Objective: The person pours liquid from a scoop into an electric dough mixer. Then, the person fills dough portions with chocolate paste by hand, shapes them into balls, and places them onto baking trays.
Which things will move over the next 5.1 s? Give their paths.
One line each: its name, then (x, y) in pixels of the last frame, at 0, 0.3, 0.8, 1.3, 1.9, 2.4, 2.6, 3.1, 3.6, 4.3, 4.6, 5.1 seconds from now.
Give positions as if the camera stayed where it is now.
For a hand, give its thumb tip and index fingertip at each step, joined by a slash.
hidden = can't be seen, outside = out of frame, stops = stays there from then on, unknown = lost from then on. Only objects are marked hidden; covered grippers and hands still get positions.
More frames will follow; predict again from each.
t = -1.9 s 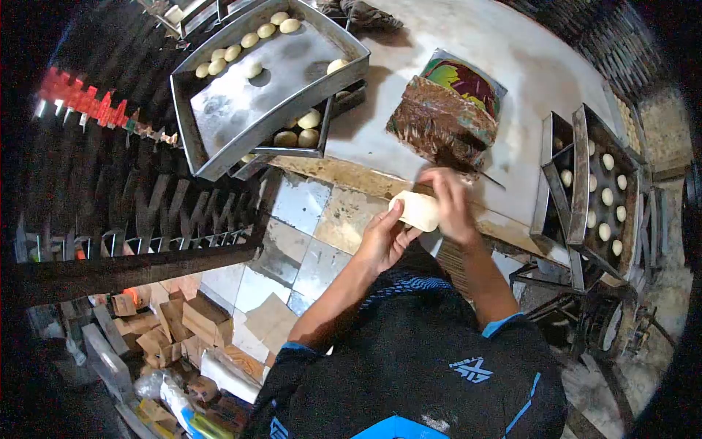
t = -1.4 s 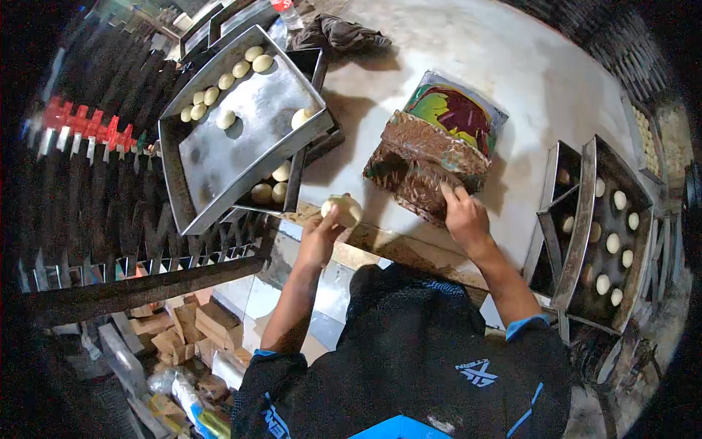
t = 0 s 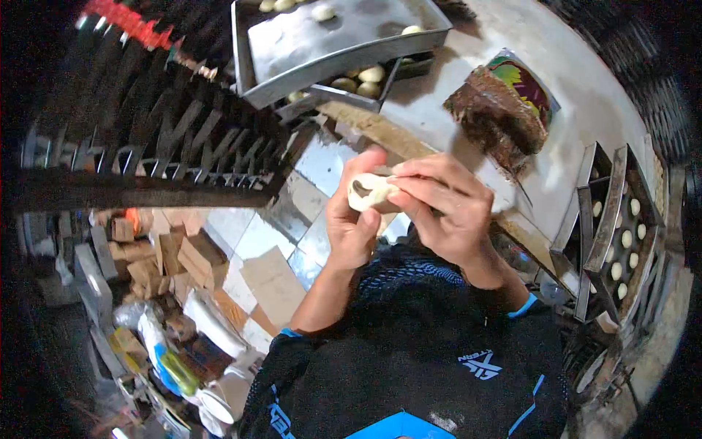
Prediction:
pale dough ball: (371, 192) (362, 185) (410, 66) (318, 51) (269, 33) (280, 32) stops
pale dough ball: (284, 4) (284, 4) (284, 4) (284, 4) (284, 4) (285, 4) (285, 3) (436, 16) (365, 181) (459, 166) (434, 136) (469, 124)
chocolate-coated metal spoon: (521, 190) (521, 190) hidden hidden hidden hidden hidden hidden hidden (506, 184) (497, 150) (478, 142)
left hand: (379, 206)/(373, 155) (375, 192)/(371, 166) (406, 52)/(413, 44) (350, 2)/(333, 19) (218, 51)/(211, 41) (281, 1)/(270, 9) outside/(276, 5) (425, 16)/outside (354, 173)/(346, 121) (461, 154)/(462, 162) (436, 124)/(434, 125) (458, 109)/(464, 114)
right hand: (397, 185)/(405, 168) (372, 197)/(376, 163) (421, 59)/(423, 33) (344, 23)/(343, 19) (261, 34)/(256, 24) (270, 27)/(263, 12) (337, 24)/(331, 10) (429, 7)/(426, 1) (366, 163)/(356, 144) (522, 189)/(527, 179) (520, 152)/(514, 140) (512, 142)/(508, 130)

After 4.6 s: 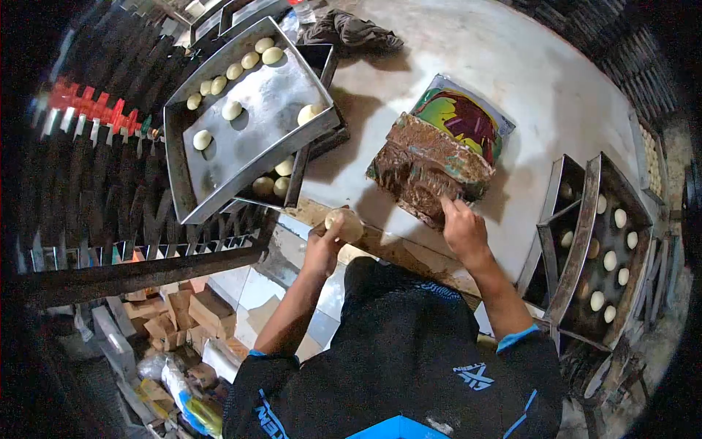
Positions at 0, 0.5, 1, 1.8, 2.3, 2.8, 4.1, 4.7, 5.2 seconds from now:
pale dough ball: (344, 225) (385, 198) (390, 205) (242, 323) (235, 257) (229, 193) (271, 82) stops
pale dough ball: (206, 87) (206, 87) (206, 87) (206, 87) (206, 87) (206, 87) (207, 88) (252, 111) (239, 289)
chocolate-coated metal spoon: (442, 198) (416, 198) (424, 211) (469, 238) stops
left hand: (341, 215)/(348, 209) (369, 187)/(382, 185) (364, 195)/(387, 184) (238, 341)/(215, 331) (195, 289)/(193, 252) (232, 143)/(222, 159) (208, 84)/(203, 94) (245, 129)/(223, 96) (235, 303)/(237, 284)
right hand: (452, 210)/(445, 197) (438, 204)/(431, 192) (426, 223)/(426, 206) (226, 349)/(216, 334) (219, 272)/(200, 256) (223, 158)/(217, 144) (228, 147)/(220, 130) (302, 150)/(299, 137) (241, 315)/(227, 295)

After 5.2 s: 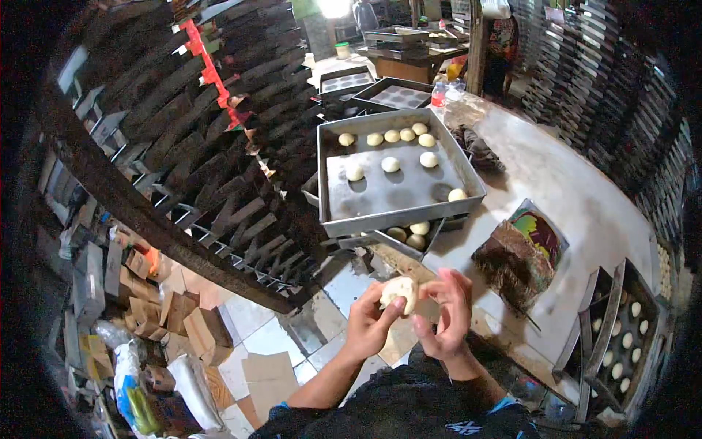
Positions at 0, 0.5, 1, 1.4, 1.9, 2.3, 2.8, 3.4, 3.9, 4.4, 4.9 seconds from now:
pale dough ball: (399, 294) (390, 317) (520, 286) (539, 274) (485, 301) (449, 306) (461, 284) (502, 277) (455, 269) (370, 322) (437, 261)
chocolate-coated metal spoon: (531, 319) (531, 319) (531, 319) (529, 319) (528, 318) (521, 305) (499, 283) (524, 303) (536, 315) stops
left hand: (406, 299)/(408, 286) (387, 321)/(382, 298) (514, 289)/(516, 270) (542, 266)/(542, 265) (482, 287)/(485, 294) (445, 290)/(449, 291) (458, 273)/(462, 272) (496, 263)/(503, 262) (463, 294)/(445, 256) (384, 329)/(379, 309) (437, 262)/(447, 251)
right hand: (412, 309)/(420, 283) (405, 322)/(404, 312) (531, 276)/(526, 265) (563, 253)/(547, 247) (536, 326)/(542, 316) (530, 305)/(528, 298) (514, 284)/(510, 286) (534, 301)/(533, 293) (468, 280)/(473, 271) (381, 329)/(387, 312) (448, 263)/(453, 247)

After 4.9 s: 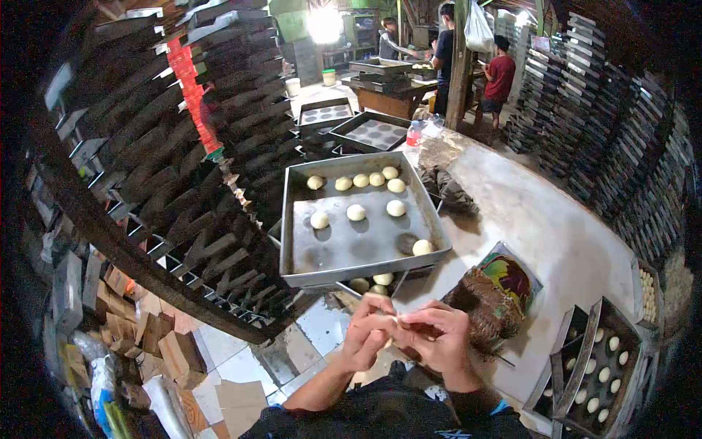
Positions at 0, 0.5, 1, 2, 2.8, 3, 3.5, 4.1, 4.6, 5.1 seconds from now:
pale dough ball: (386, 327) (408, 288) (373, 244) (365, 243) stops
pale dough ball: (315, 182) (315, 182) (315, 182) (389, 201) (385, 350) (380, 368) (412, 354) (412, 333) (420, 320) (466, 323)
chocolate-coated metal spoon: (503, 359) (503, 359) hidden hidden hidden hidden (495, 358) (493, 347) (467, 316) (478, 331)
left hand: (382, 334)/(394, 321) (446, 275)/(431, 269) (349, 253)/(352, 232) (386, 218)/(384, 189) (392, 357)/(393, 340) (383, 371)/(396, 368) (411, 346)/(416, 348) (407, 328)/(409, 323) (417, 313)/(419, 311) (455, 311)/(462, 314)
right hand: (394, 334)/(401, 318) (433, 283)/(429, 275) (364, 227)/(363, 222) (431, 244)/(424, 238) (395, 338)/(391, 335) (399, 353)/(395, 348) (501, 371)/(509, 357) (504, 354)/(504, 346) (474, 321)/(471, 314) (493, 347)/(489, 332)

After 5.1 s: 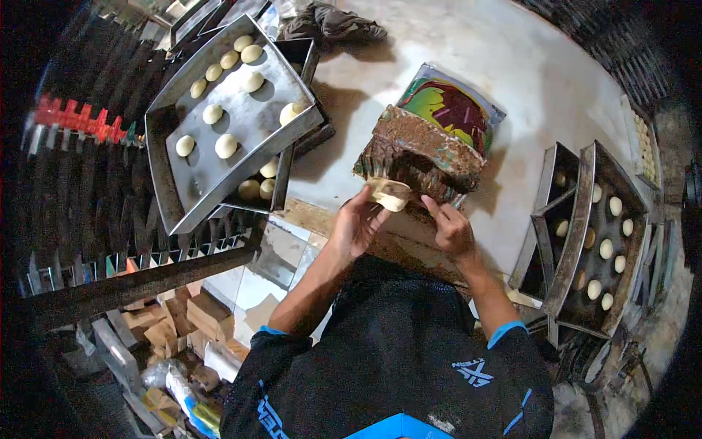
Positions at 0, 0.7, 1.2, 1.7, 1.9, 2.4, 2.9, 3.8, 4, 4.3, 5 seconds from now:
pale dough ball: (388, 193) (267, 274) (230, 332) (208, 268) (196, 252) (189, 235) (191, 188) stops
pale dough ball: (292, 113) (292, 113) (292, 113) (292, 113) (292, 113) (292, 113) (292, 113) (290, 119) (251, 107) (221, 265) (324, 307)
chocolate-coated metal spoon: (417, 196) (453, 243) stops
left hand: (365, 183)/(381, 181) (266, 318)/(237, 270) (239, 337)/(208, 331) (187, 297)/(183, 269) (194, 284)/(149, 216) (197, 220)/(193, 218) (138, 235)/(129, 215) (204, 201)/(188, 174) (191, 196)/(173, 174) (216, 269)/(212, 239) (315, 298)/(337, 291)
right hand: (442, 216)/(430, 198) (262, 304)/(259, 288) (221, 353)/(215, 338) (204, 281)/(184, 265) (194, 259)/(171, 245) (162, 245)/(147, 228) (179, 205)/(178, 177) (287, 119)/(291, 105) (254, 127)/(252, 105) (216, 300)/(199, 264) (320, 289)/(321, 278)

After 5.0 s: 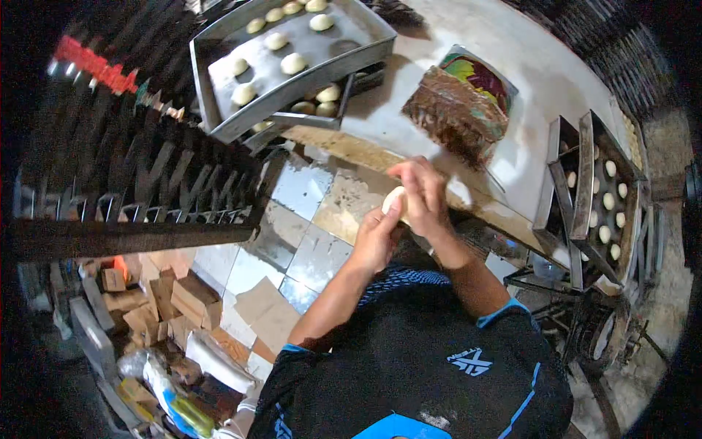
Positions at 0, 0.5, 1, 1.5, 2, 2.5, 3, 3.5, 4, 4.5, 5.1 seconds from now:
pale dough ball: (397, 205) (390, 137) (386, 123) (430, 127) (359, 154) (291, 244) (353, 83) (278, 63) (274, 69) (328, 34) (331, 34)
chocolate-coated metal spoon: (494, 180) (475, 153) (440, 128) (475, 151) (491, 178) (491, 178) (491, 178) (491, 178) (491, 178) hidden hidden
left hand: (389, 193)/(406, 194) (381, 129)/(386, 129) (380, 117)/(382, 113) (409, 116)/(419, 117) (380, 186)/(337, 147) (326, 240)/(296, 221) (357, 110)/(356, 82) (318, 32)/(300, 48) (300, 68)/(292, 75) (253, 70)/(255, 52) (249, 69)/(239, 72)
right hand: (410, 167)/(400, 169) (485, 161)/(480, 150) (457, 127)/(452, 129) (488, 166)/(484, 152) (374, 166)/(376, 143) (310, 248)/(301, 224) (374, 94)/(370, 72) (319, 56)/(313, 50) (253, 66)/(255, 49) (324, 45)/(332, 27) (331, 50)/(342, 33)

